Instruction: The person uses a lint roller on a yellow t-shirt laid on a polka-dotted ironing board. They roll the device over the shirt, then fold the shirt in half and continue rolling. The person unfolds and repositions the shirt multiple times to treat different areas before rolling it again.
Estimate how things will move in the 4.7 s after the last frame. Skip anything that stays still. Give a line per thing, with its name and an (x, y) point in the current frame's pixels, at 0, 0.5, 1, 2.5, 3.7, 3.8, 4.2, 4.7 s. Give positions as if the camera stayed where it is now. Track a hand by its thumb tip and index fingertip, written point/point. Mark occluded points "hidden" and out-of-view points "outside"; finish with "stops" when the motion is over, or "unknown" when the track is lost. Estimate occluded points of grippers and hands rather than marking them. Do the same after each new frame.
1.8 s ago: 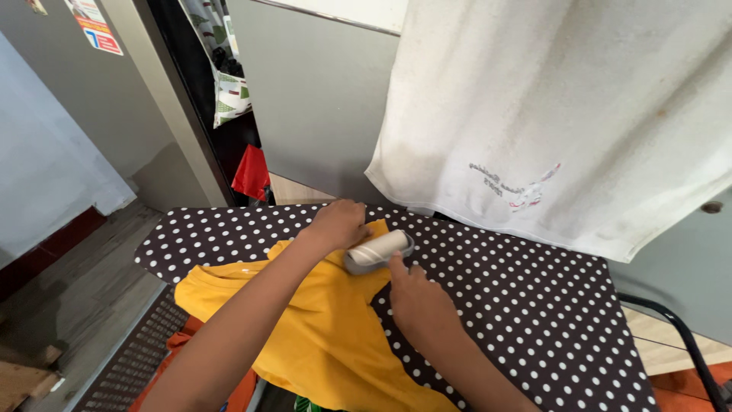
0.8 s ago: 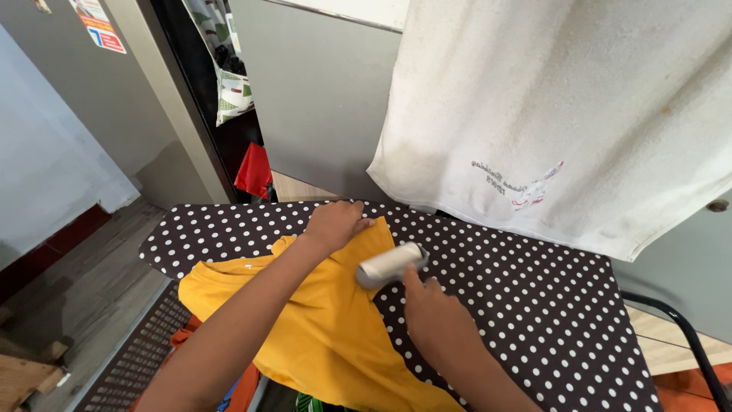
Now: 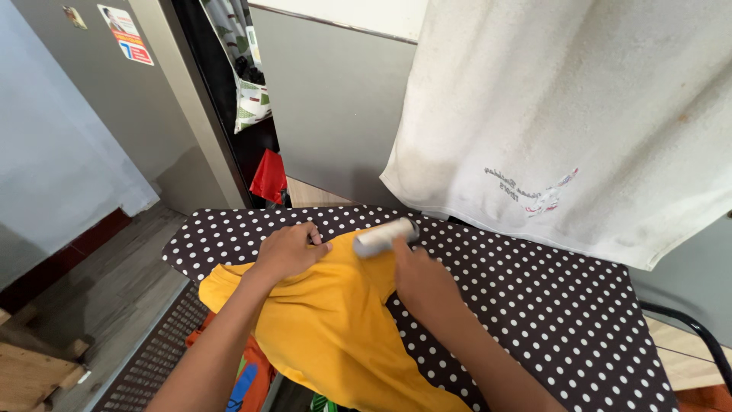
yellow t-shirt: (329, 318) (329, 319) (328, 324) (323, 300) (326, 302) (329, 303) (322, 306) (323, 309)
gray lint roller: (385, 239) (414, 276) (405, 265) (497, 239) (373, 227) (380, 228) (353, 231) (363, 231)
left hand: (329, 248)/(312, 249) (327, 251)/(309, 248) (326, 250)/(308, 251) (399, 283)/(404, 254) (322, 246)/(317, 224) stops
right hand: (405, 265)/(401, 242) (431, 316)/(431, 278) (422, 297)/(418, 270) (512, 264)/(516, 250) (396, 239)/(387, 229) (407, 238)/(399, 230) (390, 239)/(385, 231) (404, 230)/(397, 225)

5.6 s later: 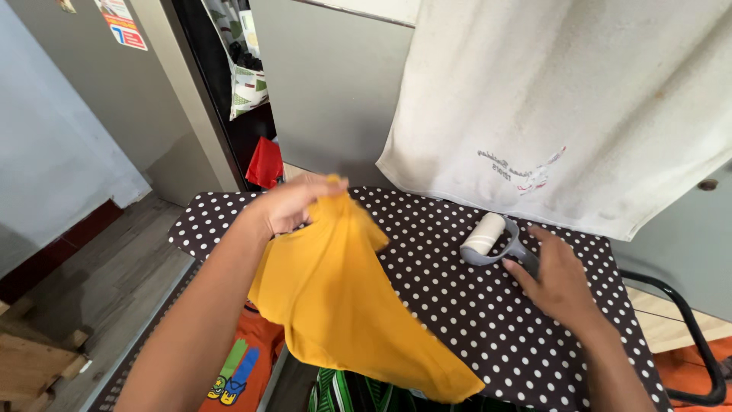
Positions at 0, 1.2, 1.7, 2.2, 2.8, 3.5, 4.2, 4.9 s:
yellow t-shirt: (337, 298) (325, 150) (289, 211) (308, 257) (321, 257) (309, 253) (316, 254) (317, 255)
gray lint roller: (495, 243) (507, 253) stops
left hand: (339, 186)/(342, 199) (253, 77)/(268, 84) (232, 233)/(245, 255) (215, 305)/(232, 308) (296, 295)/(287, 282) (414, 300)/(405, 237) (366, 326)/(363, 323) (357, 316)/(353, 313)
right hand: (509, 260)/(536, 229) (413, 108)/(418, 107) (411, 221)/(404, 223) (442, 294)/(429, 284) (436, 265)/(434, 251) (411, 280)/(409, 250) (416, 294)/(419, 254) (414, 323)/(413, 313)

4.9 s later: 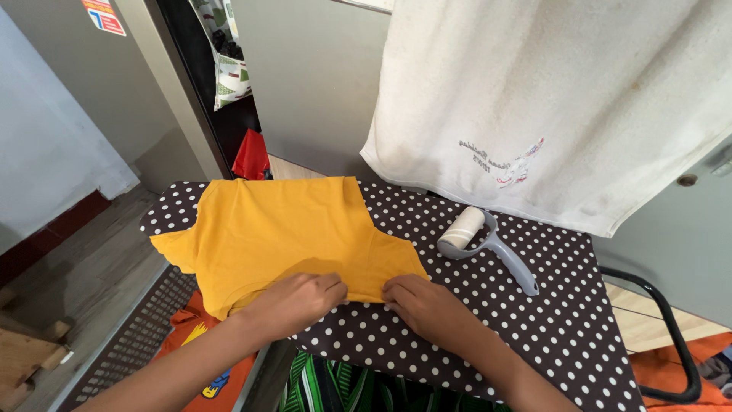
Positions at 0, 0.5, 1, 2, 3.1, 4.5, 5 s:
gray lint roller: (480, 239) (485, 240) (466, 272) (400, 282) (402, 262) (391, 249) (435, 299)
left hand: (332, 302)/(329, 298) (395, 275)/(394, 255) (392, 266)/(400, 230) (348, 328)/(338, 308) (356, 226)/(370, 214) (347, 224)/(357, 215) (347, 225)/(355, 217)
right hand: (389, 309)/(388, 298) (491, 257)/(518, 230) (483, 313)/(498, 291) (409, 323)/(418, 291) (413, 291)/(418, 266) (410, 283)/(412, 255) (468, 324)/(462, 294)

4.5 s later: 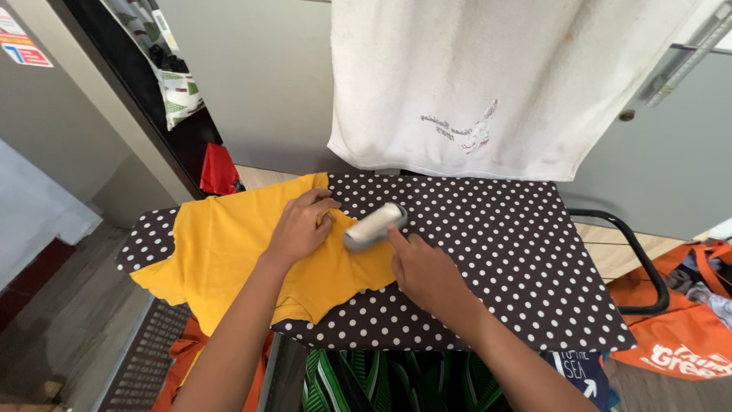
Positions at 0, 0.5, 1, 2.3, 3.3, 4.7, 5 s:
gray lint roller: (376, 228) (430, 267) (376, 253) (390, 245) (358, 252) (398, 245) (372, 229)
left hand: (328, 217)/(335, 206) (328, 218)/(334, 208) (332, 219)/(329, 207) (333, 310)/(310, 304) (327, 291)/(318, 293) (321, 232)/(311, 202) (322, 232)/(312, 201)
right hand: (400, 259)/(396, 232) (461, 284)/(450, 258) (400, 244)/(395, 240) (414, 237)/(410, 232) (378, 243)/(374, 234) (418, 238)/(414, 229) (393, 221)/(390, 214)

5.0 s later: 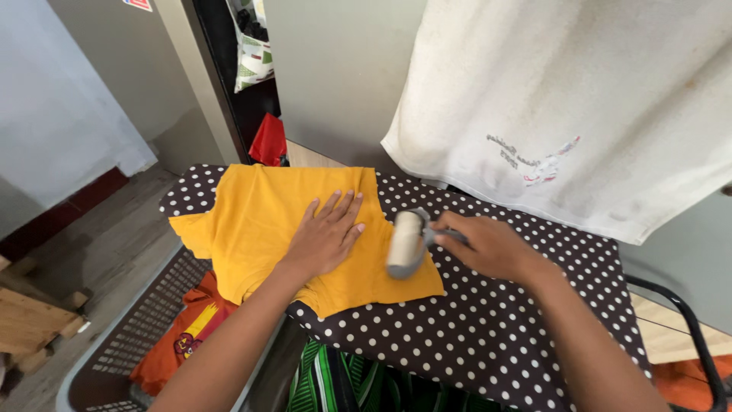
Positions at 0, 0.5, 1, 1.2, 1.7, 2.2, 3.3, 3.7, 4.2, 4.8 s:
gray lint roller: (412, 241) (432, 245) (418, 241) (402, 237) (403, 239) (410, 239) (395, 234) (447, 245) (404, 279) (416, 278)
left hand: (359, 229)/(357, 195) (376, 224)/(393, 203) (369, 218)/(361, 214) (359, 209)/(363, 209) (354, 204)/(361, 204) (353, 207)/(360, 204) (361, 216)/(360, 204) stops
right hand: (437, 240)/(435, 231) (455, 245)/(453, 234) (445, 243)/(443, 234) (428, 240)/(427, 232) (432, 243)/(430, 231) (439, 246)/(436, 231) (426, 241)/(423, 230) (478, 247)/(473, 234) (437, 281)/(430, 268) (448, 281)/(440, 265)

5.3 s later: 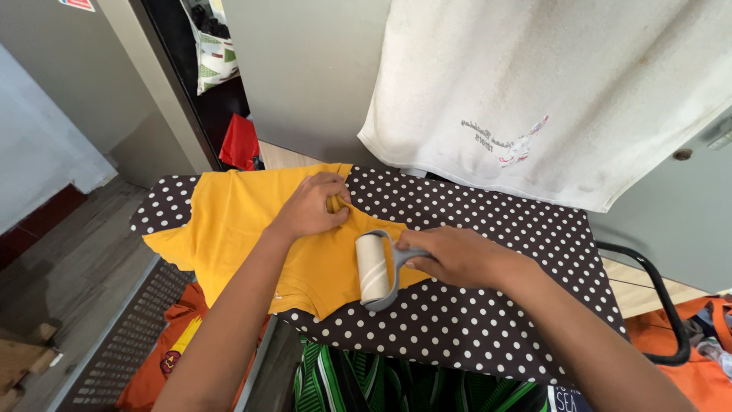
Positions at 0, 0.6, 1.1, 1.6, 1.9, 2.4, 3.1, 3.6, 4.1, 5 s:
gray lint roller: (381, 268) (379, 268) (407, 266) (428, 263) (388, 263) (411, 231) (380, 226) (413, 261) (485, 260) (515, 235)
left hand: (344, 213)/(341, 202) (344, 214)/(340, 204) (346, 214)/(342, 203) (345, 216)/(344, 204) (345, 216)/(345, 204) (345, 217)/(345, 206) (342, 215)/(341, 207) (345, 215)/(342, 207) (386, 269)/(382, 246) (365, 233)/(365, 234)
right hand: (413, 267)/(403, 252) (407, 266)/(398, 251) (430, 265)/(422, 253) (450, 263)/(439, 245) (416, 262)/(410, 248) (441, 234)/(432, 220) (406, 226)/(399, 211) (443, 258)/(430, 244) (520, 260)/(507, 247) (496, 241)/(519, 205)

